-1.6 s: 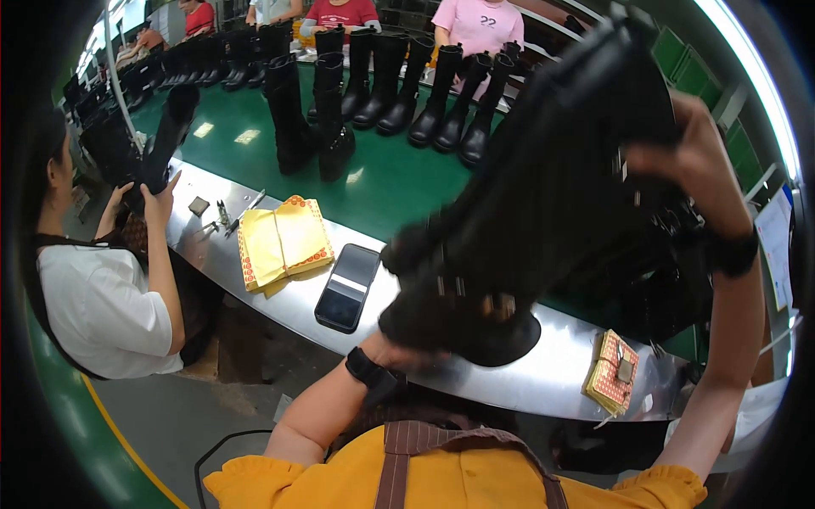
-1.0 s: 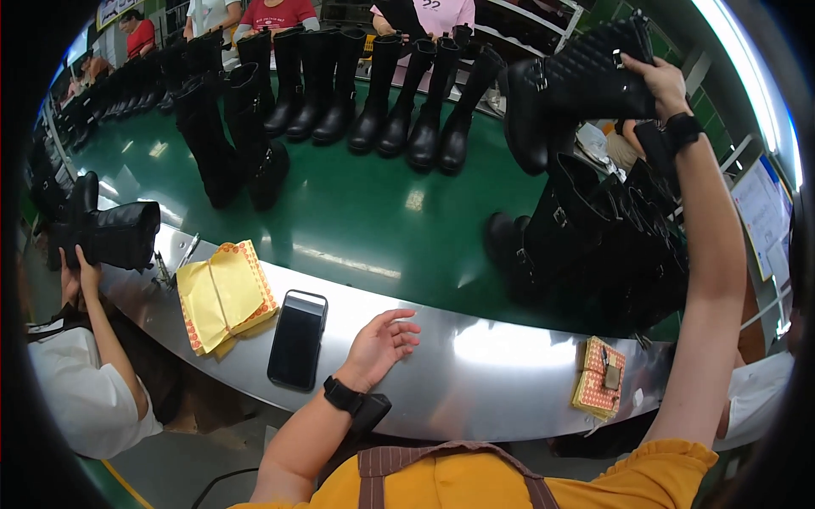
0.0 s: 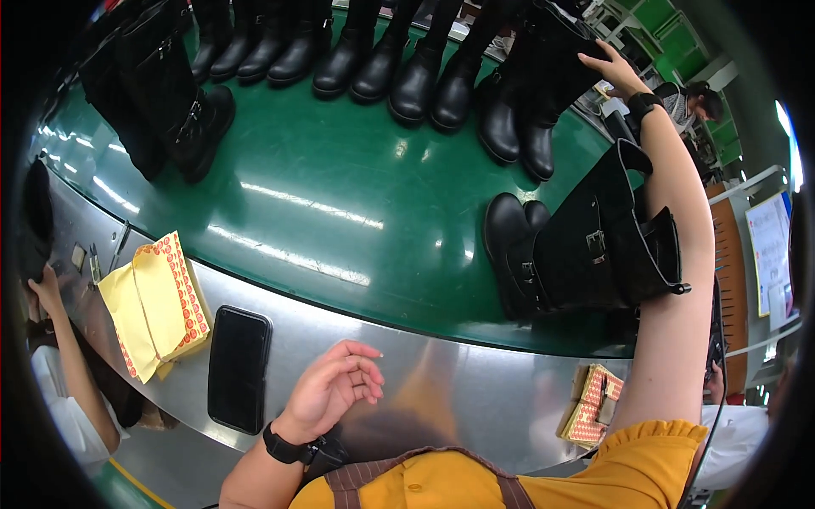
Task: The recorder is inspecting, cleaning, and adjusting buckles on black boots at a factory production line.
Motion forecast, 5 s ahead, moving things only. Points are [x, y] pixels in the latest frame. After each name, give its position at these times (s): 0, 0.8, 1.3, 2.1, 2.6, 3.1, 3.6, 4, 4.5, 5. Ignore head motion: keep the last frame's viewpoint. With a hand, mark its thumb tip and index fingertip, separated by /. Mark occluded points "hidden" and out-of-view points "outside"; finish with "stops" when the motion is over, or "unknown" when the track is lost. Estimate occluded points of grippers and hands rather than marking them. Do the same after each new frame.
pair of tall black buckled boots: [535, 89] [572, 118] [532, 77] [534, 87] [550, 73] stops
tall black quilted boot with buckles: [579, 248] [579, 248] [579, 248] [579, 248] [579, 248] [579, 248] [579, 248] [556, 208] [603, 503] [458, 450]
tall black quilted boot with buckles: hidden hidden hidden hidden [622, 267] [622, 267] [622, 267] [614, 211] [596, 462] [593, 422]
left hand: [349, 357]/[373, 354] [365, 349]/[385, 345] [345, 338]/[363, 337] [349, 351]/[366, 351] [342, 334]/[359, 335] [340, 318]/[354, 317] [528, 375]/[541, 331] [585, 253]/[560, 219] [542, 501]/[575, 459] [437, 449]/[382, 430]
right hand: [580, 55]/[598, 42] [602, 349]/[603, 342] [481, 147]/[480, 124] [470, 129]/[472, 115] [408, 167]/[408, 170] [510, 392]/[519, 392] [515, 434]/[520, 437] [516, 429]/[518, 434] [464, 465]/[525, 422] [500, 464]/[516, 442]

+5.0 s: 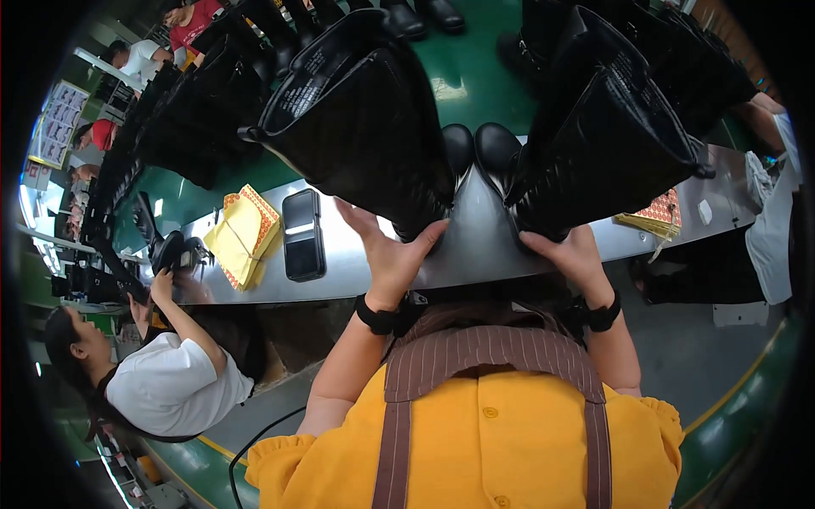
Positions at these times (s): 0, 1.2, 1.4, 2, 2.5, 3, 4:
tall black quilted boot with buckles: [376, 146] [371, 149] [339, 146] [325, 158] [325, 158] [346, 154] [513, 234]
tall black quilted boot with buckles: [586, 146] [601, 129] [601, 129] [591, 133] [614, 127] [574, 126] [602, 216]
left hand: [435, 214]/[357, 182] [421, 241]/[399, 216] [422, 236]/[391, 209] [513, 212]/[513, 220] [583, 121]/[579, 162] [419, 241]/[391, 201] [417, 184]/[423, 152]
right hand: [527, 235]/[537, 209] [425, 126]/[444, 177] [420, 180]/[409, 210] [534, 228]/[545, 210] [541, 218]/[554, 189] [521, 230]/[530, 202] [526, 229]/[520, 198]

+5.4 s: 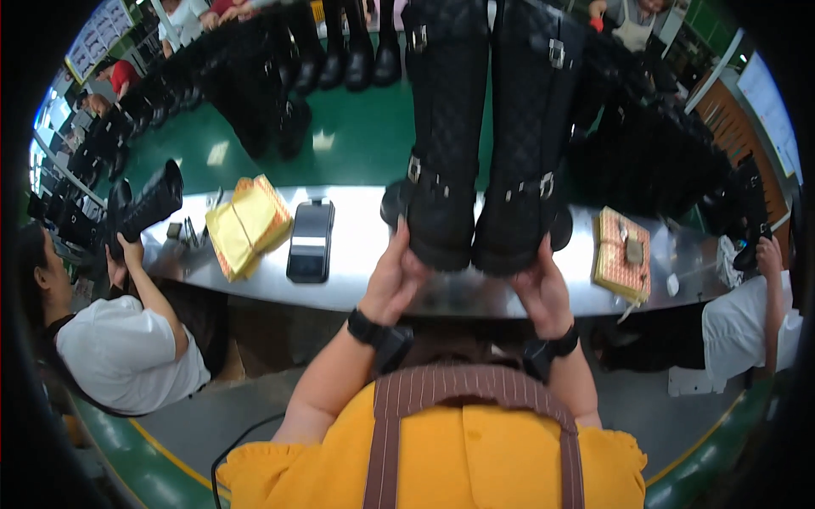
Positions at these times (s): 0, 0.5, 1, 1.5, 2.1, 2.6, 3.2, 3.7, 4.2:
tall black quilted boot with buckles: [443, 134] [449, 155] [535, 235] [506, 236] outside [524, 4] [528, 24] [487, 35] [506, 41]
tall black quilted boot with buckles: [525, 140] [521, 172] [578, 299] [563, 295] outside [535, 33] [538, 56] [504, 54] [528, 62]
left hand: [396, 223]/[426, 214] [409, 236]/[444, 231] [438, 250]/[462, 254] [437, 251]/[466, 258] [385, 201]/[411, 200] [385, 205]/[405, 206] [392, 209]/[408, 209] [398, 214]/[411, 214] [402, 216]/[413, 216]
right hand: [548, 239]/[519, 227] [516, 265]/[504, 240] [641, 222]/[645, 135] [604, 197]/[577, 131] outside outside outside outside outside

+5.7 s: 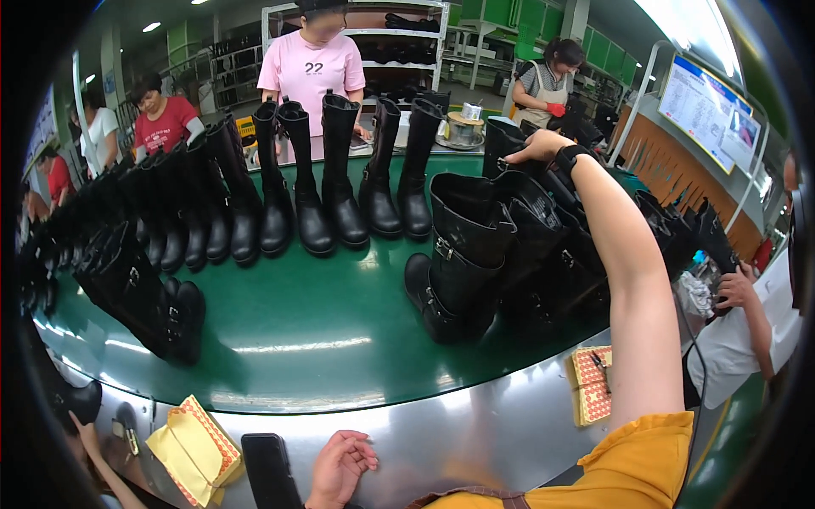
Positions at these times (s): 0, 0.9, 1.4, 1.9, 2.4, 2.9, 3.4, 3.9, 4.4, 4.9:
tall black quilted boot with buckles: [503, 146] [517, 152] [559, 26] [593, 416] [364, 411] [330, 422] [331, 488] [406, 491] [352, 477] [321, 485]
tall black quilted boot with buckles: hidden hidden hidden hidden [572, 506] [544, 389] [572, 432] [584, 441] [608, 429] outside
left hand: [348, 438]/[363, 438] [355, 438]/[368, 435] [359, 430]/[369, 426] outside [417, 483]/[373, 447] [408, 490]/[382, 465] [408, 507]/[412, 480] outside/[471, 485] [438, 504]/[455, 486] [458, 506]/[435, 481]
right hand: [508, 166]/[527, 149] [525, 166]/[544, 154] [627, 9]/[633, 27] [762, 352]/[733, 333] outside/[671, 390] [486, 477]/[505, 437] [523, 480]/[511, 458] [565, 468]/[533, 457] [525, 479]/[521, 453] [525, 446]/[524, 393]

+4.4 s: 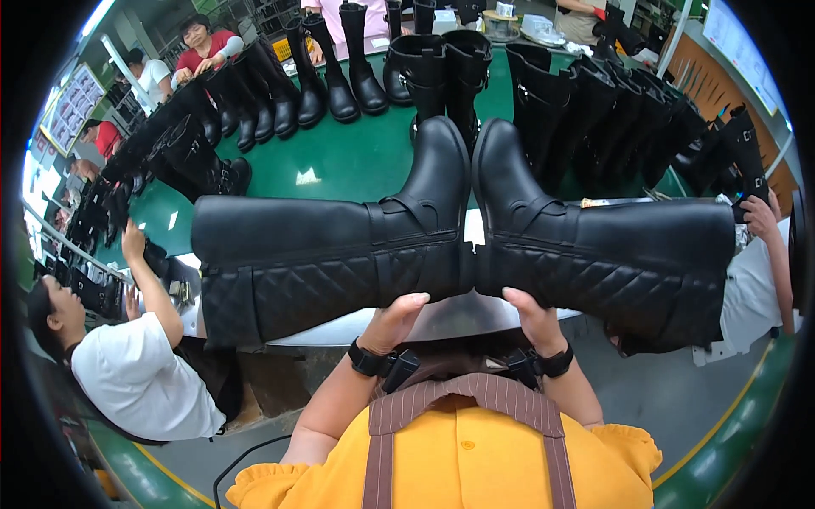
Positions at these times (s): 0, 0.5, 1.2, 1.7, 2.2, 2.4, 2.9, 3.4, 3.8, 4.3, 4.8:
tall black quilted boot with buckles: [350, 255] [321, 252] [563, 265] [394, 161] [401, 176] [400, 178] [388, 155] [389, 158] [386, 176] [388, 159] [372, 166]
tall black quilted boot with buckles: [592, 255] [381, 311] [507, 200] [506, 164] [502, 166] [500, 168] [497, 144] [497, 147] [496, 166] [503, 149] [492, 165]
left hand: [420, 300]/[442, 289] [438, 305]/[419, 270] [419, 249]/[461, 241] [362, 249]/[404, 229] [366, 257]/[379, 238] [362, 259]/[390, 241] [363, 265]/[377, 242] [368, 266]/[369, 247] [359, 262]/[374, 243] [366, 268]/[361, 247] [353, 271]/[368, 250]
right hand: [508, 296]/[507, 265] [502, 244]/[512, 205] [545, 252]/[515, 246] [560, 252]/[524, 239] [550, 243]/[520, 237] [549, 246]/[520, 240] [538, 254]/[513, 246] [541, 251]/[514, 241] [541, 246]/[515, 240] [537, 253]/[513, 246] [531, 257]/[513, 249]

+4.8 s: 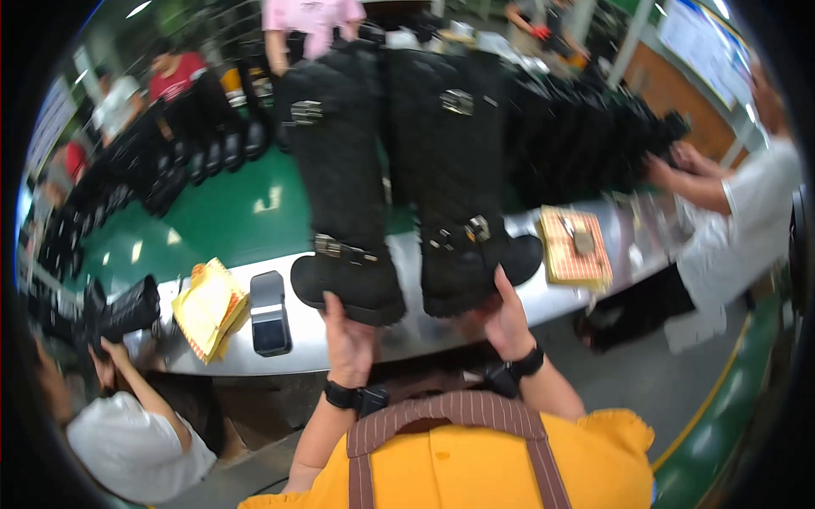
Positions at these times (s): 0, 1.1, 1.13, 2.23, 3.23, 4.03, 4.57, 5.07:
tall black quilted boot with buckles: [339, 191] [389, 183] [390, 182] [418, 203] [281, 252] [481, 259] [476, 249] [477, 209]
tall black quilted boot with buckles: [456, 185] [471, 270] [471, 270] [471, 270] [415, 263] [549, 190] [518, 161] [541, 176]
left hand: [326, 295]/[338, 274] [355, 283]/[370, 268] [355, 284]/[370, 268] [364, 294]/[370, 275] [290, 302]/[330, 285] [395, 282]/[428, 283] [398, 280]/[432, 281] [378, 275]/[418, 271]
right hand: [497, 269]/[479, 263] [582, 229]/[582, 224] [582, 229]/[582, 224] [536, 82]/[528, 85] [449, 273]/[449, 236] [588, 219]/[585, 165] [558, 309]/[553, 224] [565, 88]/[567, 73]

